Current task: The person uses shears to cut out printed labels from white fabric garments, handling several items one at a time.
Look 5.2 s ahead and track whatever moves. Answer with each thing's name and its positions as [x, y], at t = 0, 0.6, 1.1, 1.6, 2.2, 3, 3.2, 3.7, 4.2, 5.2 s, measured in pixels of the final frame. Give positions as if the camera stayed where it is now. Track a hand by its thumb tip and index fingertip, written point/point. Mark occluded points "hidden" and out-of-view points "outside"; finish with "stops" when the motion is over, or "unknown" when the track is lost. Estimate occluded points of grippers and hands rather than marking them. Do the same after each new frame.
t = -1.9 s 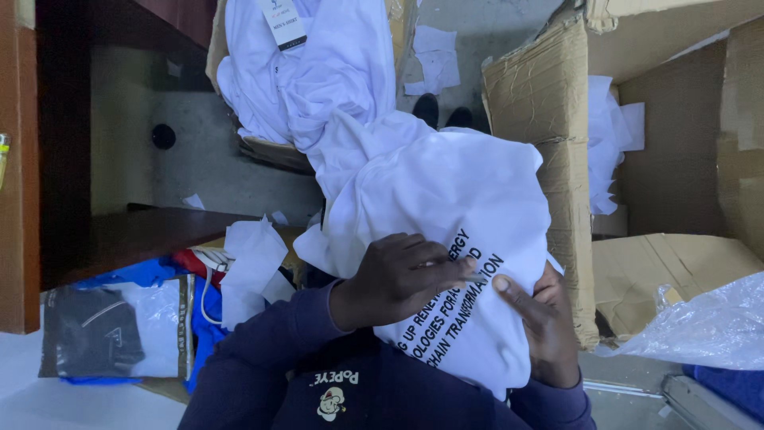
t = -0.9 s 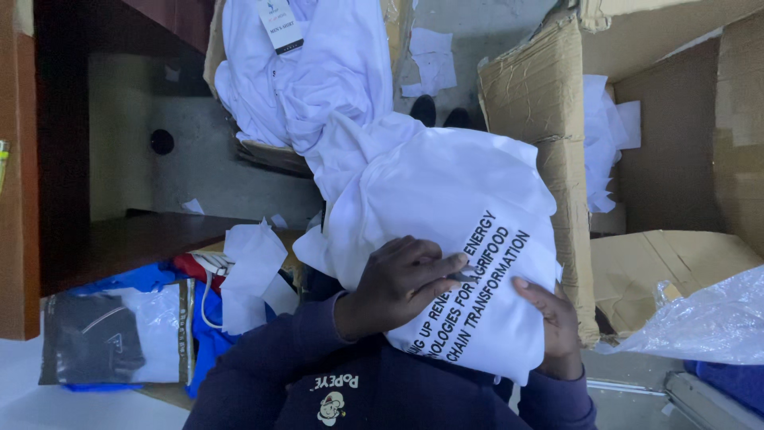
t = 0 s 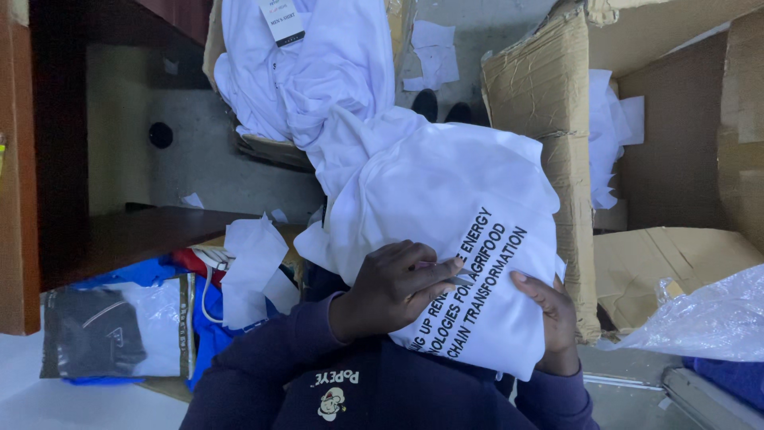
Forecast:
small thread shears: [456, 279] [459, 274] [459, 276] [446, 266] [446, 271] [444, 263] [447, 267] [442, 282] [449, 335] [434, 283]
left hand: [451, 284]/[459, 264] [452, 278]/[465, 267] [452, 281]/[464, 265] [442, 271]/[451, 248] [443, 276]/[452, 260] [438, 268]/[446, 253] [442, 271]/[449, 260] [442, 290]/[452, 265] [441, 336]/[465, 323] [433, 289]/[451, 261]
right hand: [513, 295]/[516, 274] [515, 280]/[514, 255] [519, 272]/[519, 251] [518, 282]/[518, 263] [526, 281]/[524, 263] [518, 258]/[513, 239] [513, 259]/[508, 240] [516, 269]/[509, 247] [522, 271]/[504, 244] [604, 296]/[566, 261]

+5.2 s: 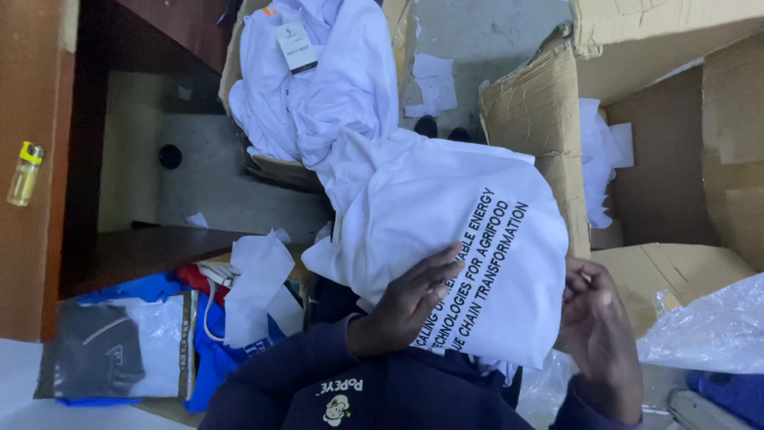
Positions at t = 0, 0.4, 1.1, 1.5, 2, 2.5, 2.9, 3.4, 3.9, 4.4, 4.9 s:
left hand: [443, 289]/[460, 261] [441, 288]/[459, 259] [441, 294]/[452, 272] [443, 293]/[452, 271] [444, 292]/[453, 277] [440, 290]/[448, 280] [438, 292]/[450, 274] [435, 288]/[445, 270] [441, 287]/[448, 265] [438, 286]/[447, 271] [436, 285]/[442, 258]
right hand: [604, 294]/[567, 265] [503, 317]/[503, 289] [479, 273]/[492, 235] [482, 274]/[493, 238] [485, 276]/[496, 242] [481, 289]/[489, 252] [480, 291]/[488, 253] [488, 311]/[484, 298] [493, 303]/[482, 246] [483, 304]/[480, 245] [484, 313]/[490, 301]

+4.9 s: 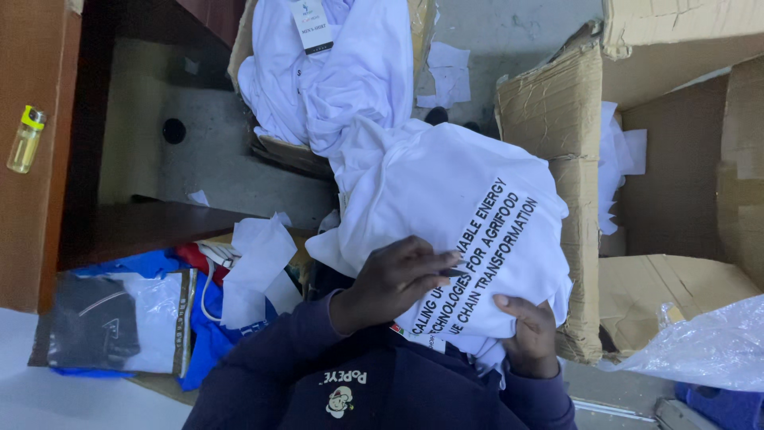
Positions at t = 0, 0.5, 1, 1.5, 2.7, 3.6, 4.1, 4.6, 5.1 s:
white shirt with black lettering: [445, 220] [460, 223] [443, 222] [445, 221] [448, 222] [444, 223] stops
small thread shears: [449, 272] [432, 299] [446, 273] [433, 283] [438, 280] [439, 281] [425, 303] [427, 302] [426, 297]
left hand: [445, 282]/[455, 255] [448, 323]/[446, 273] [452, 288]/[457, 246] [425, 289]/[440, 261] [434, 287]/[446, 267] [433, 286]/[447, 266] [427, 309]/[429, 286] [425, 308]/[431, 285] [421, 301]/[427, 285]
right hand: [490, 312]/[498, 301] [492, 299]/[509, 252] [506, 333]/[489, 295] [499, 330]/[497, 320] [527, 375]/[523, 350] [499, 328]/[492, 291] [494, 299]/[494, 267] [498, 304]/[490, 275] [497, 300]/[486, 259]

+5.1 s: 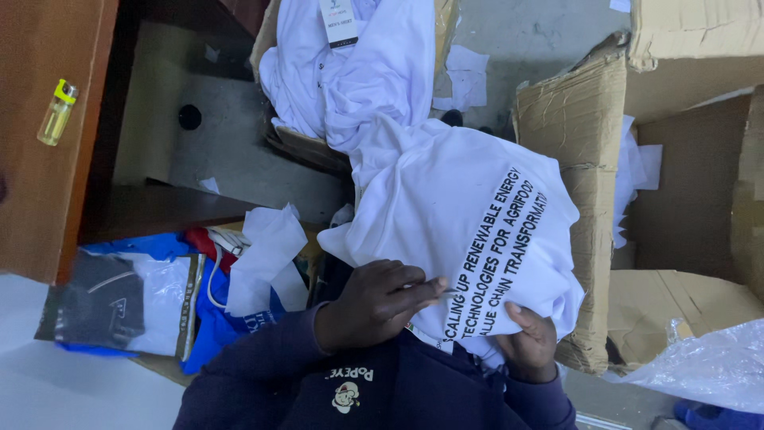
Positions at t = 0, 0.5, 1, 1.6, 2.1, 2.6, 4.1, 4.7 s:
right hand: [508, 304]/[498, 263] [508, 309]/[496, 264] [510, 314]/[489, 269] [505, 314]/[492, 268] [504, 314]/[492, 267] [496, 306]/[487, 264] [493, 291]/[492, 270] [489, 294]/[490, 272]

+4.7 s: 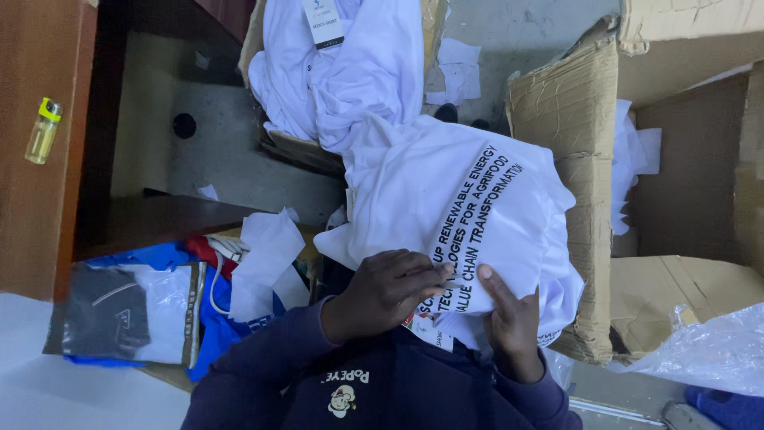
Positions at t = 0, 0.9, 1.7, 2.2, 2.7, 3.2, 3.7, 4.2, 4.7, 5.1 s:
small thread shears: [444, 284] [450, 297] [443, 281] [441, 274] [445, 274] [439, 283] [445, 279] [441, 289] [426, 241] [444, 267]
left hand: [441, 290]/[451, 272] [442, 305]/[451, 287] [439, 287]/[450, 271] [429, 282]/[445, 266] [427, 279]/[443, 268] [436, 289]/[442, 274] [440, 285]/[447, 273] [438, 297]/[437, 271] [431, 248]/[429, 223] [445, 275]/[448, 254]
right hand: [486, 289]/[486, 267] [489, 229]/[478, 220] [476, 205]/[476, 224] [475, 208]/[479, 226] [477, 212]/[482, 227] [477, 215]/[485, 227] [479, 219]/[489, 229] [495, 266]/[537, 257] [501, 262]/[504, 239] [517, 257]/[513, 232]

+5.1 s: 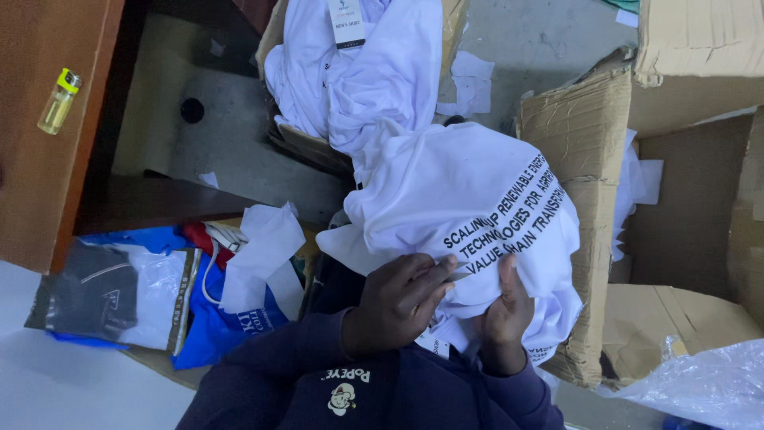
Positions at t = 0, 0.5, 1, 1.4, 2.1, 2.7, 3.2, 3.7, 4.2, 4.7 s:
small thread shears: [451, 276] [454, 270] [447, 266] [437, 276] [445, 339] [399, 232] [439, 262] stops
left hand: [451, 284]/[456, 263] [451, 282]/[453, 255] [440, 275]/[449, 257] [442, 285]/[449, 258] [448, 348]/[478, 348] [404, 225]/[389, 239] [436, 270]/[452, 246] [435, 266]/[452, 246] [439, 270]/[454, 254] [435, 269]/[450, 253]
right hand: [519, 272]/[516, 248] [510, 258]/[503, 240] [507, 265]/[511, 237] [512, 268]/[514, 243] [525, 294]/[501, 274] [499, 268]/[493, 252] [499, 281]/[496, 263] [496, 283]/[488, 262] [490, 267]/[478, 239] [481, 271]/[473, 248]

